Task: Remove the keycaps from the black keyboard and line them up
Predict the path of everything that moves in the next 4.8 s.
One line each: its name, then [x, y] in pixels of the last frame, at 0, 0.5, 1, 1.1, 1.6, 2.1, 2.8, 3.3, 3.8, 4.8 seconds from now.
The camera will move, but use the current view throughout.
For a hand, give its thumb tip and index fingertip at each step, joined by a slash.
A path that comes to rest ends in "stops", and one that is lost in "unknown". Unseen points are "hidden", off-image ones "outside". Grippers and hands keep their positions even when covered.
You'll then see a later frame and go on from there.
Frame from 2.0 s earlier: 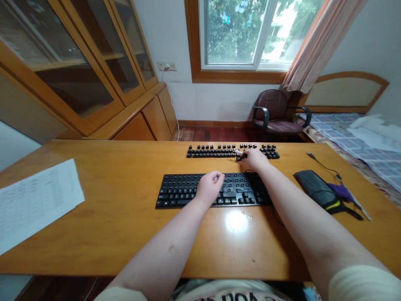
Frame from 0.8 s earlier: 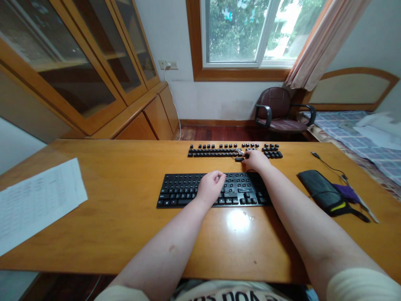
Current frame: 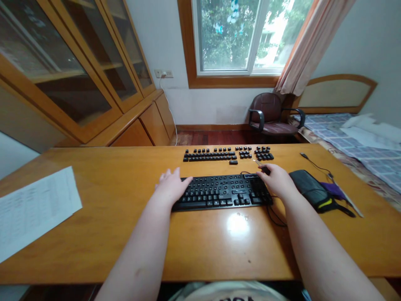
black keyboard: [218, 191] [222, 191] [233, 190] stops
wire keycap puller with black handle: [264, 170] [275, 176] [284, 177] [284, 177] [278, 166] [245, 180] [240, 180] [242, 183] [247, 180] [250, 180]
left hand: [192, 177]/[179, 169] [182, 178]/[172, 173] [189, 180]/[182, 173] [188, 179]/[182, 173] [227, 213]/[229, 211] [237, 195]/[232, 189] [237, 195]/[235, 188] [238, 194]/[238, 190] [238, 193]/[237, 190] [236, 188]/[238, 183]
right hand: [258, 172]/[259, 169] [266, 175]/[271, 182] [274, 175]/[281, 181] [274, 175]/[282, 181] [274, 168]/[268, 164] [241, 183]/[238, 183] [238, 183]/[237, 186] [239, 186]/[239, 189] [241, 184]/[241, 189] [243, 182]/[238, 184]

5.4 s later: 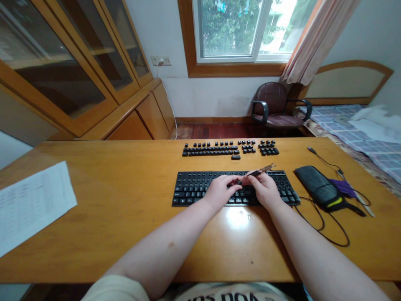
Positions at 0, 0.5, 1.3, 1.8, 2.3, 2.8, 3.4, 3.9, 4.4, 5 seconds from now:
wire keycap puller with black handle: [255, 174] [254, 176] [254, 176] [258, 177] [265, 174] [270, 171] stops
small black keycap: [237, 181] [237, 181] [238, 181] [240, 182] [233, 174] [227, 157] [229, 157] [229, 157] [228, 156] hidden
left hand: [240, 187]/[242, 179] [238, 185]/[240, 179] [241, 187]/[239, 181] [241, 183]/[241, 179] [231, 173]/[234, 173] [227, 161]/[231, 154] [227, 160]/[229, 156] [228, 159]/[230, 153] [229, 159]/[230, 153] unknown
right hand: [248, 176]/[244, 178] [247, 179]/[242, 181] [248, 178]/[243, 181] [251, 181]/[247, 182] [257, 174]/[252, 176] [262, 170]/[259, 181] [262, 170]/[256, 174] [262, 170]/[258, 179] stops

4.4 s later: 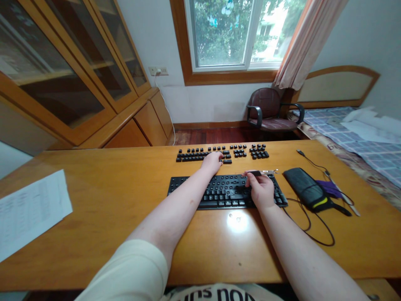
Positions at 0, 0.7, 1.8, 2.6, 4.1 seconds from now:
wire keycap puller with black handle: [256, 173] [256, 173] [257, 173] [257, 173] [226, 186]
right hand: [248, 173]/[247, 184] [249, 173]/[247, 183] [250, 173]/[247, 183] [250, 172]/[247, 183] [225, 190]/[224, 193]

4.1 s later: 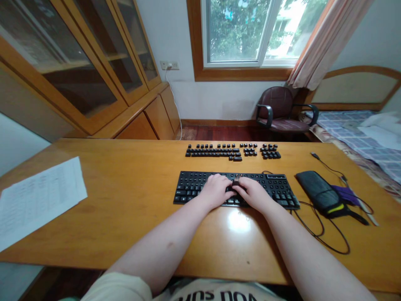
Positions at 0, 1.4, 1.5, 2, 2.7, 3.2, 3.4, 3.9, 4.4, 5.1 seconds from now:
wire keycap puller with black handle: [236, 183] [248, 177] [248, 177] [246, 184] [246, 183] [250, 179] [255, 177] [264, 173] stops
small black keycap: hidden hidden hidden [233, 184] [233, 184] [233, 182] [229, 180] [226, 157] stops
left hand: [236, 194]/[230, 189] [235, 192]/[235, 182] [235, 190]/[235, 180] [234, 189]/[235, 183] [234, 188]/[236, 183] [231, 185]/[234, 183] [228, 184]/[232, 180] [226, 162]/[228, 156] [224, 163]/[226, 161] [224, 161]/[225, 159]
right hand: [235, 187]/[233, 190] [241, 180]/[239, 181] [242, 181]/[239, 181] [239, 185]/[237, 184] [239, 185]/[237, 185] [242, 183]/[238, 184] [246, 180]/[242, 181] [256, 173]/[252, 175] stops

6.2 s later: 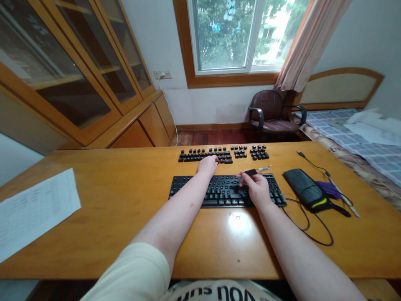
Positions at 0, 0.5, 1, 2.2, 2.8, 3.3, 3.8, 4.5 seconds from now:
wire keycap puller with black handle: [251, 172] [250, 172] [249, 171] [223, 184] [227, 184] [229, 185] [230, 186] [232, 181]
left hand: [217, 163]/[217, 161] [217, 163]/[217, 161] [217, 159]/[217, 158] [220, 195]/[218, 190] [222, 193]/[224, 190] [220, 191]/[222, 185] [220, 192]/[224, 186] [221, 193]/[225, 187]
right hand: [242, 173]/[241, 175] [243, 173]/[241, 175] [241, 173]/[241, 171] [220, 187]/[221, 189] [224, 187]/[224, 189] [225, 186]/[221, 187] [226, 188]/[220, 189] [228, 185]/[223, 187]

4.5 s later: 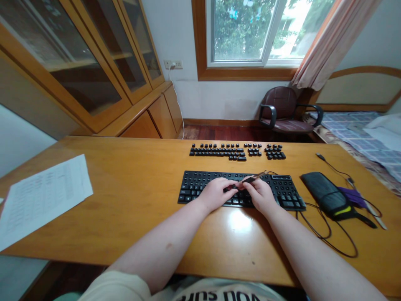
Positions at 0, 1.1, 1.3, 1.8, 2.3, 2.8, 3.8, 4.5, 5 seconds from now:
wire keycap puller with black handle: [249, 180] [251, 176] [251, 177] [257, 174] [254, 178] [265, 173] stops
small black keycap: hidden [237, 187] [237, 188] [236, 187] [233, 182] [224, 157] stops
left hand: [236, 191]/[239, 185] [237, 193]/[239, 183] [237, 194]/[240, 186] [237, 193]/[239, 186] [234, 186]/[235, 180] [224, 162]/[227, 159] [224, 159]/[225, 157] stops
right hand: [244, 183]/[238, 185] [247, 181]/[245, 181] [247, 181]/[245, 181] [253, 178]/[250, 178] [248, 181]/[245, 181] [259, 174]/[257, 182] [258, 173]/[256, 178] stops

